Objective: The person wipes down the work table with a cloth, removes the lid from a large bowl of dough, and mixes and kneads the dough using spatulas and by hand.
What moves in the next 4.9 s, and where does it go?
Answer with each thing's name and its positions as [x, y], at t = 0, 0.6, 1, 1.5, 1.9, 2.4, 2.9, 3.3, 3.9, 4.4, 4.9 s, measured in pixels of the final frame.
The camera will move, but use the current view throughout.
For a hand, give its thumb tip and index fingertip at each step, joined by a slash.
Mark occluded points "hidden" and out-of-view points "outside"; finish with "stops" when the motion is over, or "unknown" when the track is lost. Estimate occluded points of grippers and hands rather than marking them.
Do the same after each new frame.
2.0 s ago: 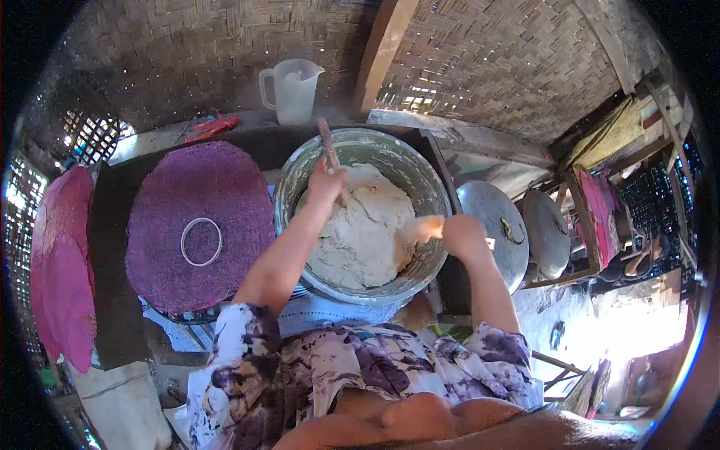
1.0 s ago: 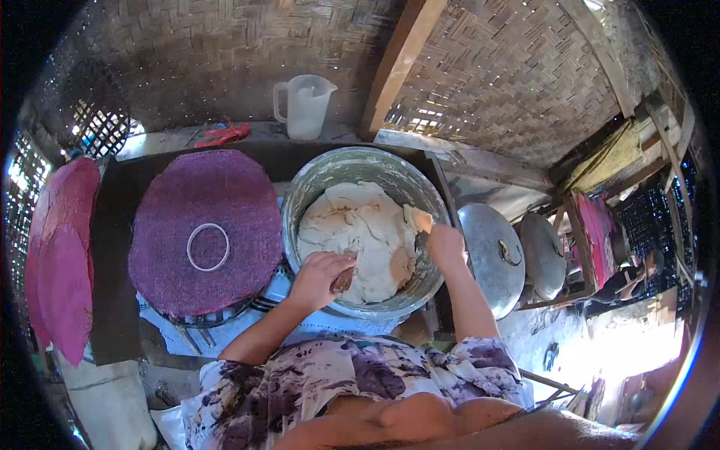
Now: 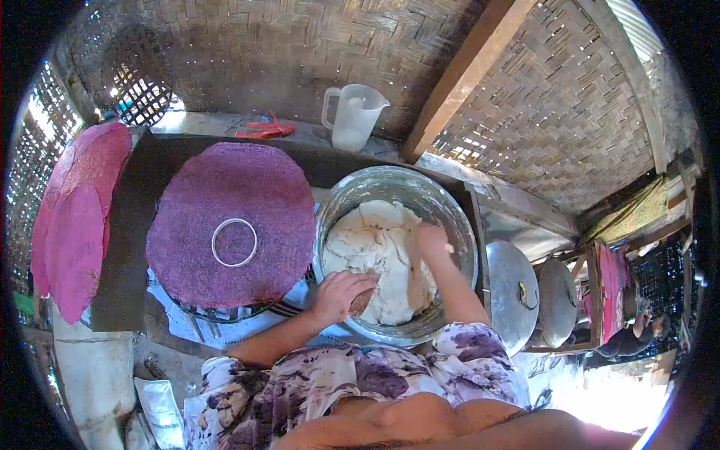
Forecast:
light wooden spatula: [422, 234] [421, 218] [405, 203] [395, 201] [397, 235] [391, 240] [394, 253] [438, 245] [434, 231] [424, 238] [455, 258]
right hand: [419, 236]/[419, 237] [413, 217]/[414, 219] [415, 208]/[418, 210] [410, 203]/[411, 205] [398, 238]/[398, 238] [393, 240]/[395, 239] [401, 278]/[401, 274] [447, 263]/[444, 260] [440, 249]/[443, 249] [418, 241]/[421, 239] [462, 277]/[462, 276]

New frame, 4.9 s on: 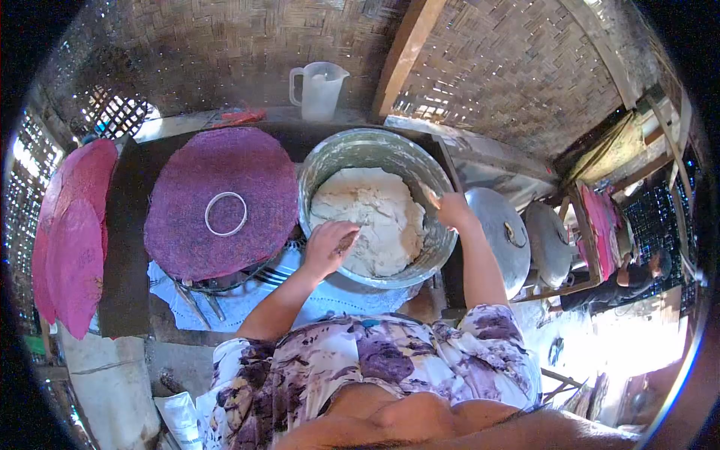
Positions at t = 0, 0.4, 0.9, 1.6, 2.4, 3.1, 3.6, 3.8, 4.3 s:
light wooden spatula: [432, 198] [418, 233] [417, 229] [411, 228] hidden hidden hidden hidden hidden
right hand: [443, 215]/[443, 215] [430, 244]/[431, 241] [447, 245]/[442, 241] [421, 214]/[429, 213] [422, 230]/[428, 241] [422, 224]/[420, 217] [415, 210]/[417, 215] [415, 211]/[419, 216] [420, 204]/[416, 213]

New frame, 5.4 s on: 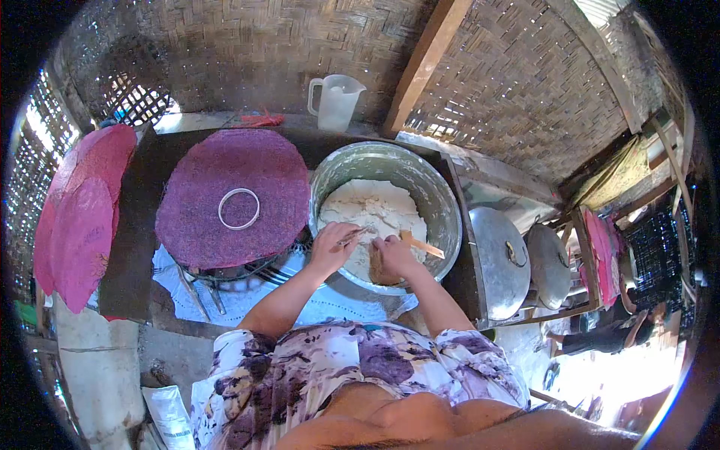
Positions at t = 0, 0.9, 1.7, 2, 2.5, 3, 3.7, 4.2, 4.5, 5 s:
dark brown wooden spatula: [348, 238] [356, 241] [361, 257] [355, 262] stops
left hand: [359, 238]/[356, 229] [364, 243]/[361, 236] [352, 247]/[365, 246] [351, 245]/[359, 249] [352, 244]/[359, 241] [353, 245]/[359, 240] stops
right hand: [385, 256]/[380, 246] [478, 276]/[485, 272] [472, 305]/[494, 291] [477, 300]/[489, 296] stops

